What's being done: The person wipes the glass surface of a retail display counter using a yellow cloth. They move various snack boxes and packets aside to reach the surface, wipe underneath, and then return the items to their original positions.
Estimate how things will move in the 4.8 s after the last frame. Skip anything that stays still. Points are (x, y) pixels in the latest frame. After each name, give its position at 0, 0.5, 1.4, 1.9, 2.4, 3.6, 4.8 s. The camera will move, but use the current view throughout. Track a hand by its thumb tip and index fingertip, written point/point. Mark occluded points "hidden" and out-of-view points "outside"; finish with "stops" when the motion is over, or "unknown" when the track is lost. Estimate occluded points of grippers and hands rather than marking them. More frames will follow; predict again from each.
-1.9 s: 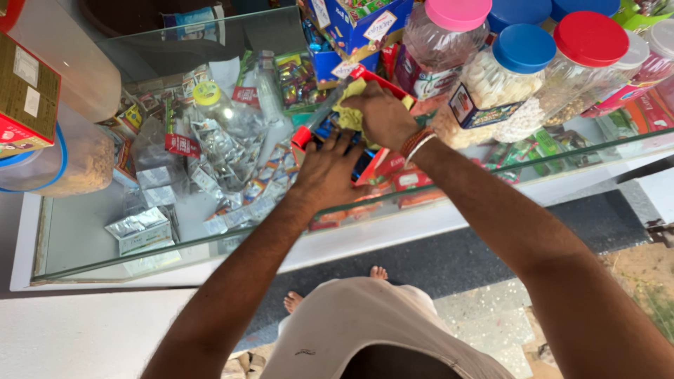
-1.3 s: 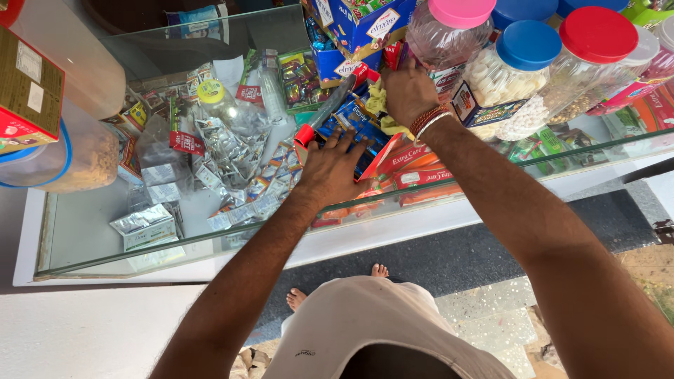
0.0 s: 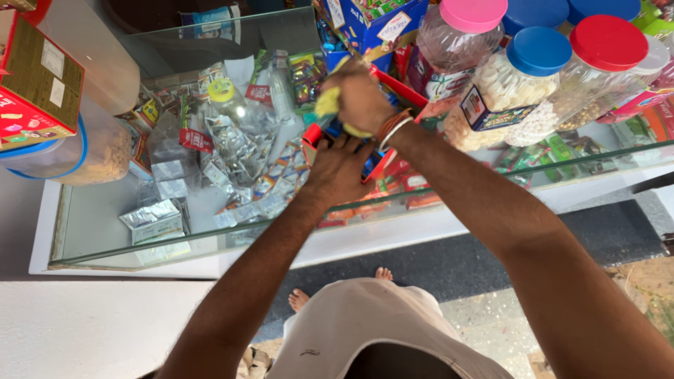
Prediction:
yellow cloth: (331, 103) (342, 100) (352, 95) (337, 114) (310, 105) (333, 157) (392, 89)
red open box of blue-wrapped chocolates: (363, 124) (359, 126) (355, 127) (355, 124) (357, 123) (354, 115) (348, 127)
left hand: (369, 184)/(369, 144) (369, 181)/(367, 141) (358, 182)/(297, 124) (344, 182)/(283, 118) (343, 180)/(289, 117) (338, 178)/(290, 115) (343, 184)/(295, 122)
right hand: (342, 101)/(323, 90) (353, 103)/(332, 88) (363, 106)/(364, 77) (346, 116)/(337, 97) (328, 113)/(313, 86) (343, 159)/(334, 142) (398, 83)/(400, 73)

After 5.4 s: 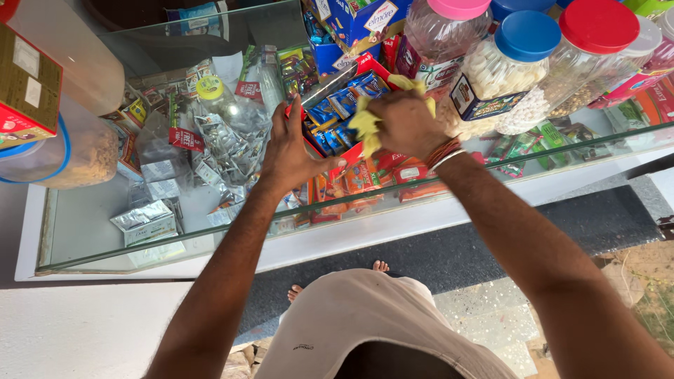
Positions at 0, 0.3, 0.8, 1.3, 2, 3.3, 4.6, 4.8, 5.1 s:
yellow cloth: (371, 120) (349, 135) (362, 78) (385, 86) (372, 120) (359, 154) (367, 163) (353, 172) (361, 155)
red open box of blue-wrapped chocolates: (349, 113) (351, 108) (350, 120) (346, 120) (347, 115) (355, 107) (358, 112) (357, 105) (359, 100)
left hand: (341, 165)/(292, 95) (333, 167)/(293, 98) (337, 167)/(294, 102) (336, 166)/(294, 101) (340, 168)/(297, 103) (340, 165)/(305, 96) (332, 178)/(319, 121) (344, 169)/(337, 111) (345, 153)/(355, 126)
right hand: (379, 130)/(369, 110) (353, 148)/(345, 133) (374, 75)/(370, 49) (397, 67)/(402, 44) (382, 127)/(380, 100) (364, 158)/(380, 140) (368, 158)/(383, 142) (356, 166)/(370, 148) (364, 153)/(378, 136)

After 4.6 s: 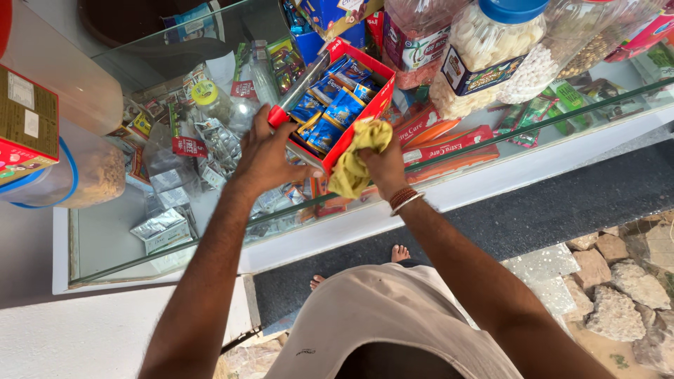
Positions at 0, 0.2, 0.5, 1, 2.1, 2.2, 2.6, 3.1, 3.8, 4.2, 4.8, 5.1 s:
yellow cloth: (357, 156) (342, 167) (348, 148) (344, 151) (358, 124) (355, 134) (354, 100) (349, 155) (354, 162) (340, 168) (313, 167) (326, 166)
red open box of blue-wrapped chocolates: (334, 106) (330, 100) (331, 95) (323, 93) (292, 126) (287, 124) (290, 120) (290, 114) (291, 122) (273, 129) (263, 128) (269, 130)
left hand: (317, 177)/(297, 121) (327, 167)/(310, 109) (325, 151)/(330, 121) (331, 134)/(339, 128) (353, 152)/(345, 140) (349, 150)/(341, 139) (347, 152)/(343, 146) (341, 137)/(338, 140) (323, 167)/(311, 158) (325, 165)/(312, 159) (290, 171)/(277, 173) (293, 182)/(277, 185)
right hand: (356, 150)/(371, 132) (343, 161)/(358, 140) (350, 146)/(364, 127) (343, 150)/(349, 126) (358, 126)/(349, 130) (359, 138)/(348, 136) (361, 97)/(352, 97) (355, 142)/(338, 148) (359, 129)/(354, 129) (339, 152)/(334, 147) (314, 159)/(297, 133) (333, 148)/(319, 118)

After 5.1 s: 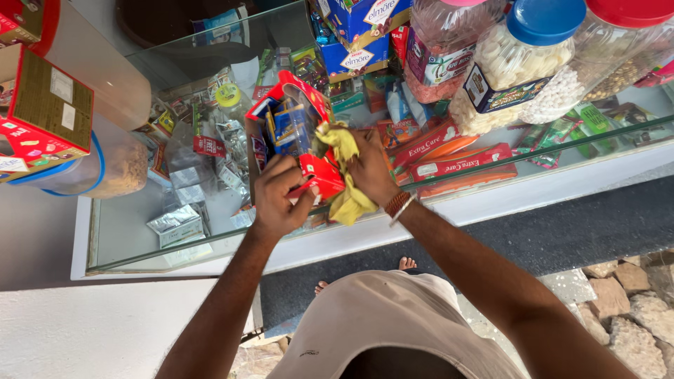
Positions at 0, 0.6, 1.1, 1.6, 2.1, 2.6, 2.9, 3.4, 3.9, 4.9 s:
yellow cloth: (343, 174) (330, 135) (339, 173) (359, 113) (363, 149) (344, 185) (351, 188) (369, 117) (342, 191) (344, 180)
red open box of blue-wrapped chocolates: (294, 135) (296, 138) (298, 136) (303, 149) (307, 148) (298, 148) (300, 148) (307, 153) (276, 158) (278, 154)
left hand: (312, 186)/(297, 188) (324, 176)/(298, 189) (309, 175)/(287, 188) (333, 203)/(320, 204) (338, 200)/(321, 201) (336, 194)/(323, 189) (335, 198)/(321, 198) (298, 217)/(294, 207) (289, 197)/(278, 166) (326, 196)/(320, 177)
right hand: (352, 156)/(340, 126) (341, 133)/(329, 95) (347, 170)/(346, 136) (364, 105)/(363, 94) (363, 139)/(360, 135) (347, 192)/(343, 166) (354, 190)/(350, 164) (372, 112)/(367, 92) (348, 176)/(350, 154) (342, 189)/(348, 160)

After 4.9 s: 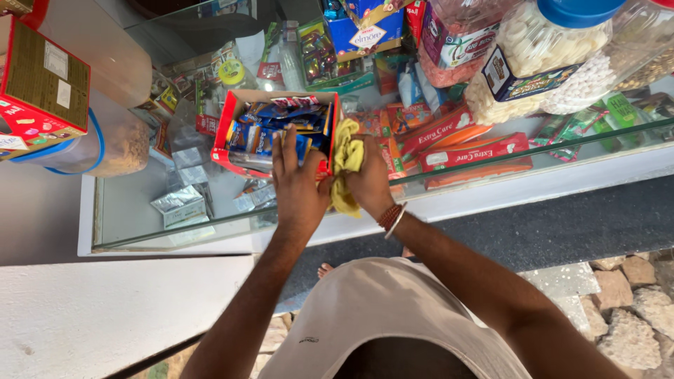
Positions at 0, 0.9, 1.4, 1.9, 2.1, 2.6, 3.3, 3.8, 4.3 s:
yellow cloth: (347, 163) (324, 147) (337, 139) (393, 116) (388, 147) (343, 175) (332, 135) (354, 97) (343, 88)
red open box of blue-wrapped chocolates: (278, 134) (286, 123) (290, 118) (317, 125) (321, 128) (288, 127) (280, 129) (288, 111) (279, 97)
left hand: (328, 180)/(322, 160) (319, 170)/(308, 156) (320, 154)/(306, 145) (327, 175)/(314, 169) (318, 179)/(306, 170) (306, 176)/(273, 147) (305, 181)/(271, 175) (303, 182)/(269, 173) (296, 165)/(262, 153)
right hand: (345, 172)/(351, 142) (334, 168)/(328, 130) (345, 153)/(342, 114) (391, 126)/(389, 109) (394, 132)/(386, 117) (351, 168)/(346, 143) (329, 128)/(320, 121) (358, 54)/(348, 63) (348, 60)/(341, 57)

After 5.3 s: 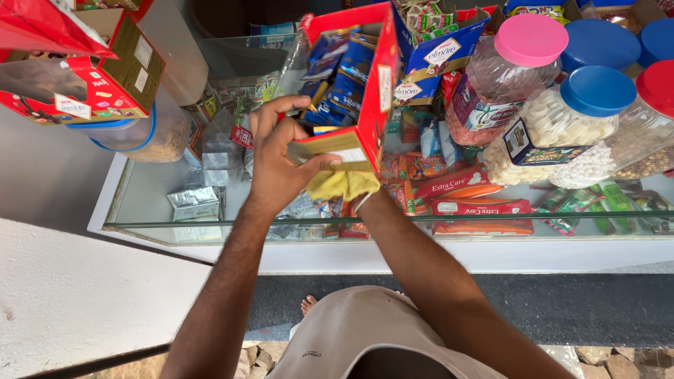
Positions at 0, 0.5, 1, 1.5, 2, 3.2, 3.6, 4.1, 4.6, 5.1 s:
yellow cloth: (342, 184) (371, 176) (352, 190) (341, 187) (323, 157) (323, 157) (323, 157) (323, 157) (324, 184) (381, 172)
red open box of blue-wrapped chocolates: (339, 89) (305, 108) (249, 116) (191, 116) (173, 104) (217, 105) (218, 92) (219, 73) (220, 48) (220, 48)
left hand: (340, 161)/(304, 147) (325, 167)/(299, 153) (290, 181)/(261, 170) (242, 171)/(218, 157) (231, 150)/(208, 134) (224, 152)/(205, 123) (238, 170)/(219, 143) (250, 180)/(228, 155) (268, 166)/(236, 147) (384, 115)/(353, 84)
right hand: (348, 123)/(321, 116) (365, 151)/(349, 140) (340, 171)/(337, 156) (343, 177)/(343, 152) (244, 146)/(249, 108) (255, 98)/(256, 87) (254, 94)/(254, 81) (259, 100)/(259, 81) (327, 176)/(335, 146) (397, 176)/(398, 148)

